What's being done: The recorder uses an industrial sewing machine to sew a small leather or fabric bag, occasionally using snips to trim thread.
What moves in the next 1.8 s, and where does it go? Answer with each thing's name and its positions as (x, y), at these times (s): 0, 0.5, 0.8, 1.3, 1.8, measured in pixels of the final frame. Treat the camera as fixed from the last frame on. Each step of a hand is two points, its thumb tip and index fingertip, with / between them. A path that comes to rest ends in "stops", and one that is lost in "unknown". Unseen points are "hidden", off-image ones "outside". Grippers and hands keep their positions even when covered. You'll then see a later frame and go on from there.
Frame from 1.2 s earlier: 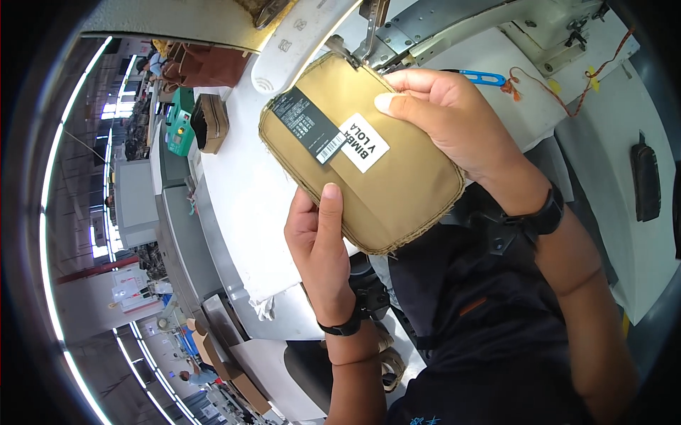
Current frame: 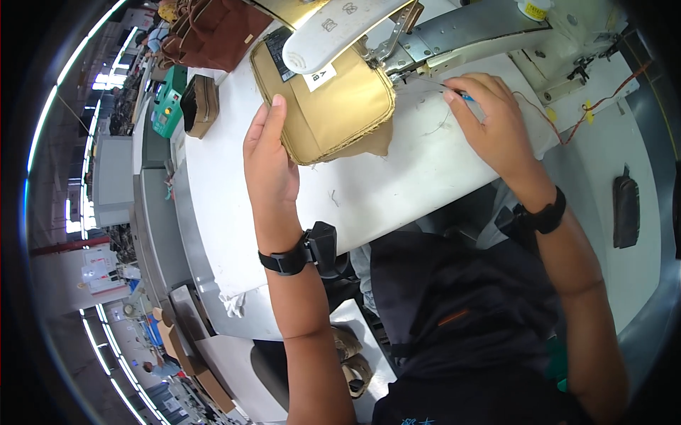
tan fabric pouch with tags: (325, 98) (336, 93) (338, 106) (341, 107) (318, 131)
blue-handled thread snips: (464, 96) (464, 80) (463, 104) (453, 109) (456, 121)
left hand: (277, 99)/(292, 89) (304, 113)/(315, 101) (312, 138)/(314, 118) (312, 137)/(316, 117) (300, 163)/(300, 143)
right hand: (447, 97)/(450, 86) (476, 88)/(465, 72) (466, 103)/(457, 92) (445, 115)/(444, 108) (441, 124)/(442, 112)

